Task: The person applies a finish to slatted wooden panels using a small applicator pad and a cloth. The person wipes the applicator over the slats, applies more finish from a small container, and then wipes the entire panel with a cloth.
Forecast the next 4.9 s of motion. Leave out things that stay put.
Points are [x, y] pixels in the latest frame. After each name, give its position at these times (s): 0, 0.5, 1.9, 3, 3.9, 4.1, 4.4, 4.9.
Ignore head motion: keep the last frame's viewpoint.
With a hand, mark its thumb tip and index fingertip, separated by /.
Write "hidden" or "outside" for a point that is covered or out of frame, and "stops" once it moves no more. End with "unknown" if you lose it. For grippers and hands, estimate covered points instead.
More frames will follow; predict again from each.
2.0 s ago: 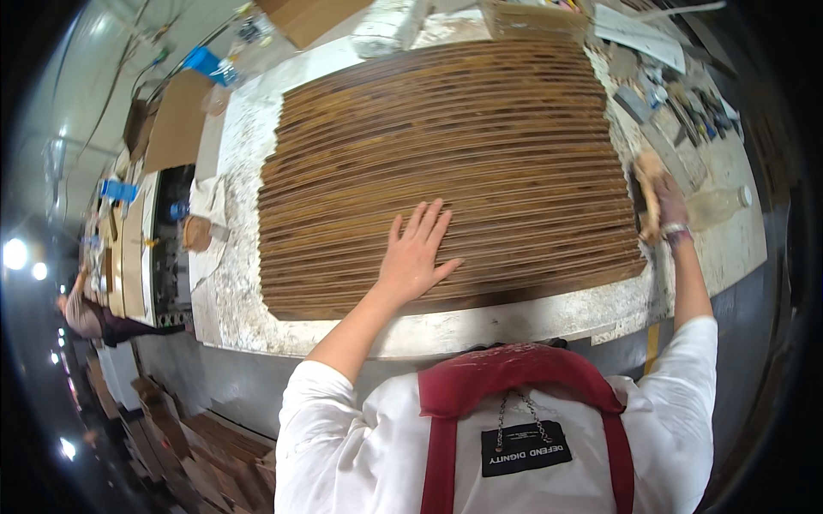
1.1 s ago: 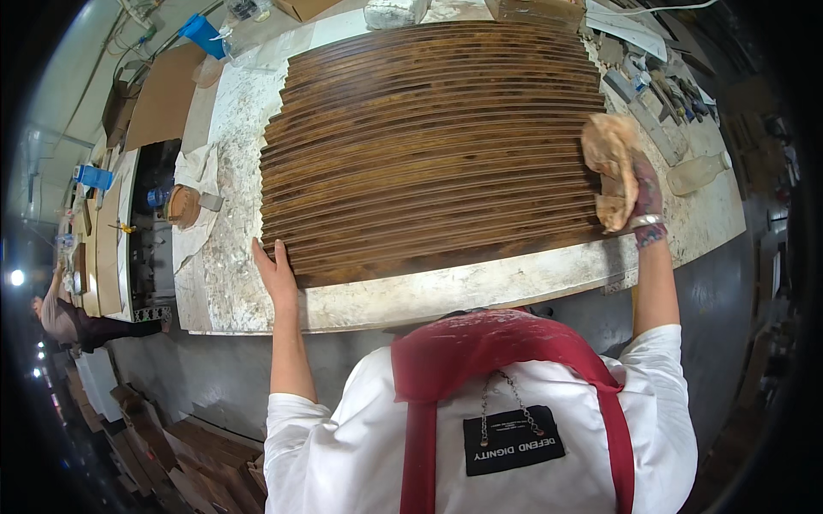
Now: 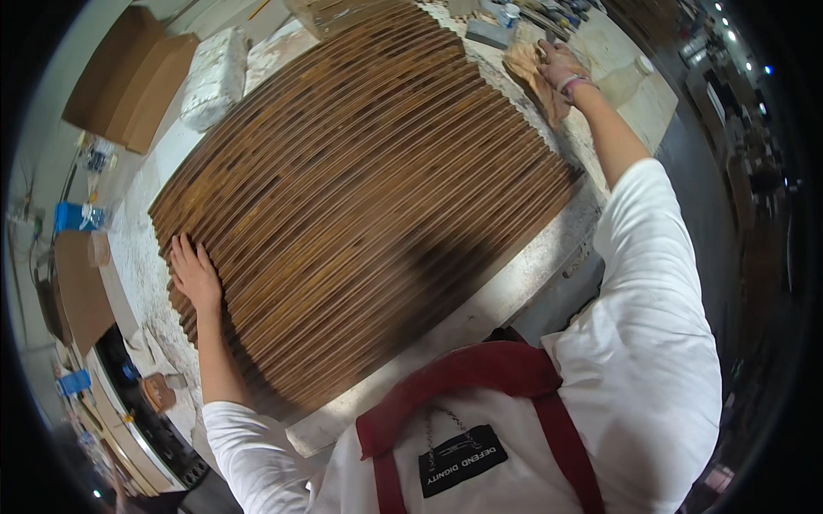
panel of brown wooden slats: [350, 199] [375, 179] [372, 174] [308, 256] [316, 244] [316, 244] [333, 226] [362, 198]
left hand: [198, 247]/[180, 234] [257, 100]/[245, 88] [236, 255]/[250, 230] [209, 397]/[216, 363] [168, 344]/[179, 318] [197, 404]/[201, 375] [213, 403]/[220, 368] [222, 433]/[217, 423]
right hand: [539, 57]/[540, 40] [459, 317]/[457, 320] [404, 282]/[417, 283] [464, 284]/[452, 235] [461, 290]/[453, 243] [535, 201]/[546, 164] [555, 144]/[555, 133] [553, 153]/[549, 138]

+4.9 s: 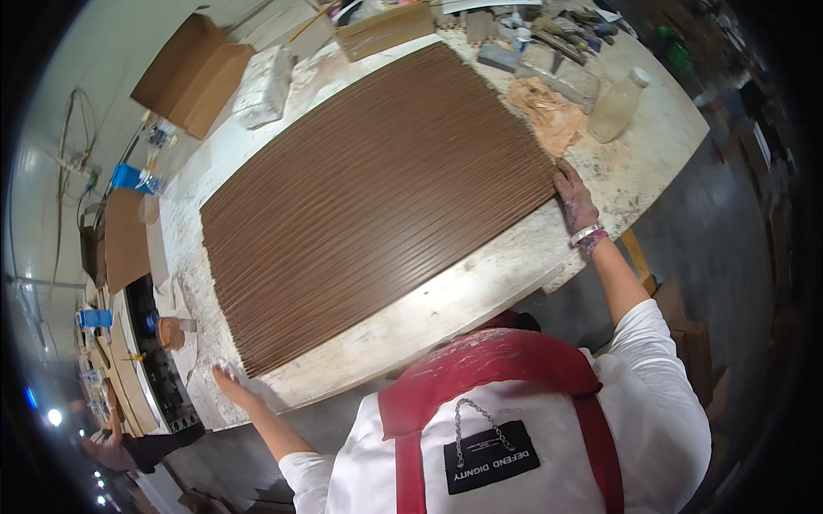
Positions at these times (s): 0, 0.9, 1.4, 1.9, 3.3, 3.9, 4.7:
stained orange cloth: [547, 113] [543, 156] [603, 158] [628, 182] [581, 194] [666, 194] [633, 192]
clear plastic bottle with white cap: [617, 107] [617, 107] [617, 107] [617, 107] [617, 107] [603, 115] [593, 141]
left hand: [212, 371]/[212, 365] [515, 159]/[507, 152] [587, 114]/[576, 108] [679, 118]/[665, 122] [573, 119]/[562, 88] [582, 135]/[592, 92] [555, 139]/[602, 121]
right hand: [554, 174]/[556, 160] [567, 158]/[560, 145] [671, 181]/[662, 168] [645, 175]/[623, 155] [603, 203]/[586, 194] [674, 204]/[664, 186] [649, 193]/[637, 175]

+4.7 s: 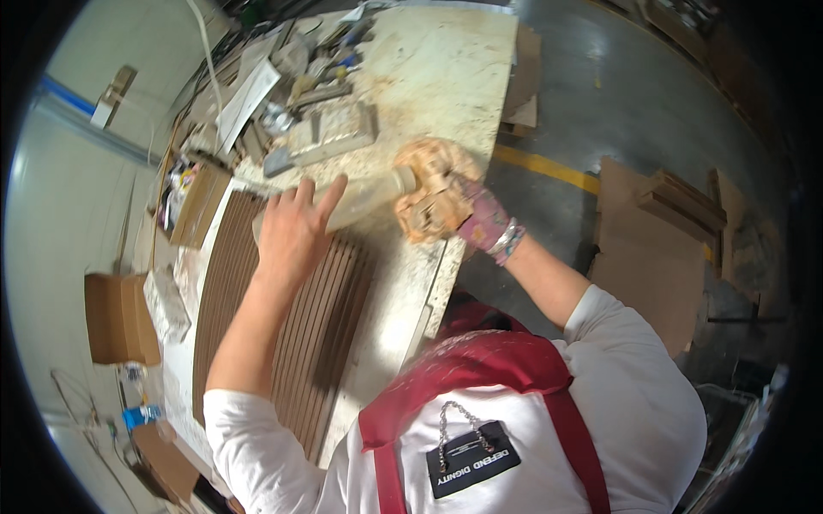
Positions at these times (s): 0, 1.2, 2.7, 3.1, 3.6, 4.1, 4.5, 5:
stained orange cloth: [435, 190] [418, 191] [465, 160] [270, 344] [299, 269] [319, 250] [327, 202] [330, 229]
clear plastic bottle with white cap: [345, 202] [320, 190] [355, 123] stops
left hand: [321, 226]/[339, 176] [301, 205]/[328, 167] [283, 228]/[245, 203] [321, 423]/[276, 400] [331, 427]/[287, 404] stops
right hand: [452, 174]/[431, 167] [434, 177]/[415, 174] [478, 146]/[448, 141] [299, 354]/[289, 340] [321, 273]/[319, 267] [343, 255]/[333, 248] [352, 221]/[347, 218] [347, 239]/[348, 231]

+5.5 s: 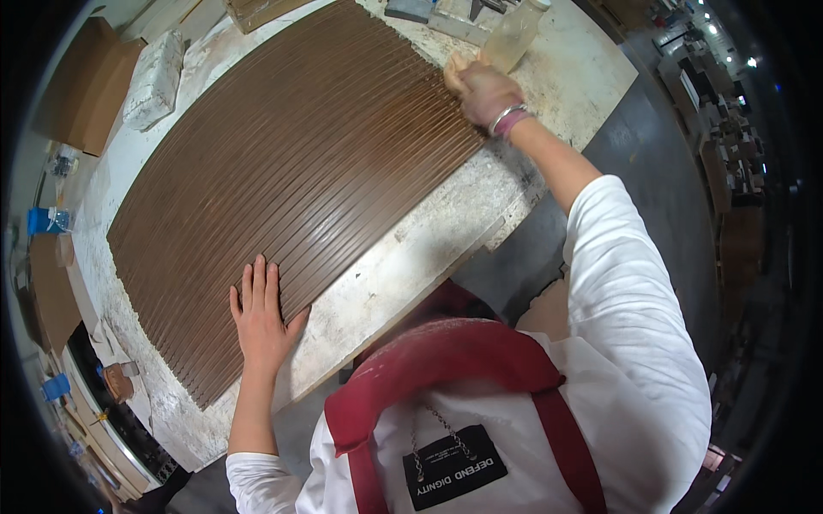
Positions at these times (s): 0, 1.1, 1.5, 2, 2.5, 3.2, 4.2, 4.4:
stained orange cloth: [460, 73] [436, 139] [424, 142] [472, 89] [384, 164] [367, 176] [437, 123] [442, 119]
right hand: [454, 99]/[453, 91] [441, 165]/[441, 164] [434, 156]/[435, 149] [476, 107]/[476, 96] [409, 195]/[398, 190] [410, 203]/[408, 203] [431, 177]/[425, 175] [458, 163]/[457, 162]

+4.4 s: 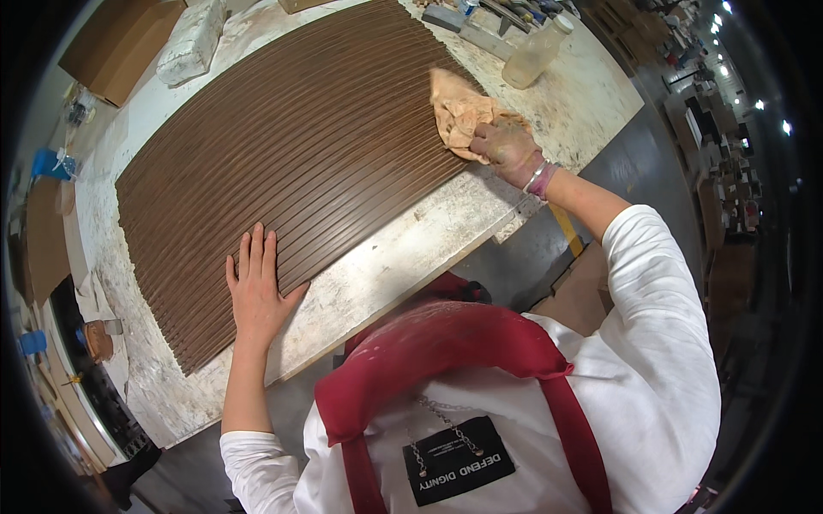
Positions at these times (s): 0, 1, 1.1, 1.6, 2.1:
stained orange cloth: [465, 116] [458, 112] [355, 150] [326, 128] [338, 167]
right hand: [475, 157]/[474, 155] [434, 139]/[433, 127] [351, 198]/[360, 198] [330, 171]/[320, 161] [375, 212]/[350, 206]

